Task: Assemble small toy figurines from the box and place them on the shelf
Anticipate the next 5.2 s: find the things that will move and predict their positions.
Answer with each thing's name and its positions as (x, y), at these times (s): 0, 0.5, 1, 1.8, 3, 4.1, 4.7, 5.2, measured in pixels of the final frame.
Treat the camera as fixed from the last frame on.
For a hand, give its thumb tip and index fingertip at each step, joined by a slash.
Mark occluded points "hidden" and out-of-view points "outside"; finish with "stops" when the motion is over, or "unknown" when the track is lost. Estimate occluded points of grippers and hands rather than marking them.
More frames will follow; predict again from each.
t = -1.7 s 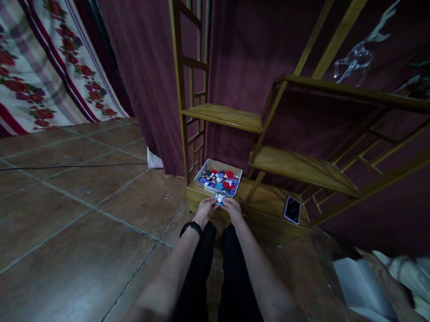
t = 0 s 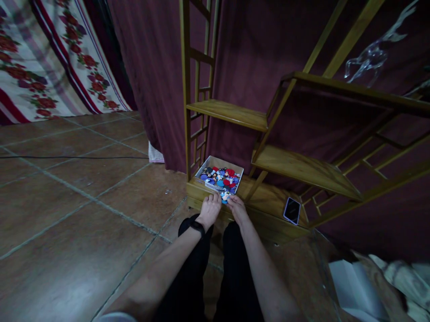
small blue and white toy figurine: (225, 197) (223, 200) (223, 198) (224, 197) (227, 200) (231, 202) stops
left hand: (219, 203)/(221, 194) (216, 205)/(218, 205) (216, 205)/(218, 204) (226, 206)/(225, 200) (228, 202)/(227, 202) (234, 201)/(232, 202) stops
right hand: (228, 199)/(229, 199) (226, 201)/(226, 200) (224, 202)/(225, 200) (225, 199)/(226, 195) (230, 203)/(229, 200) (237, 202)/(235, 201) stops

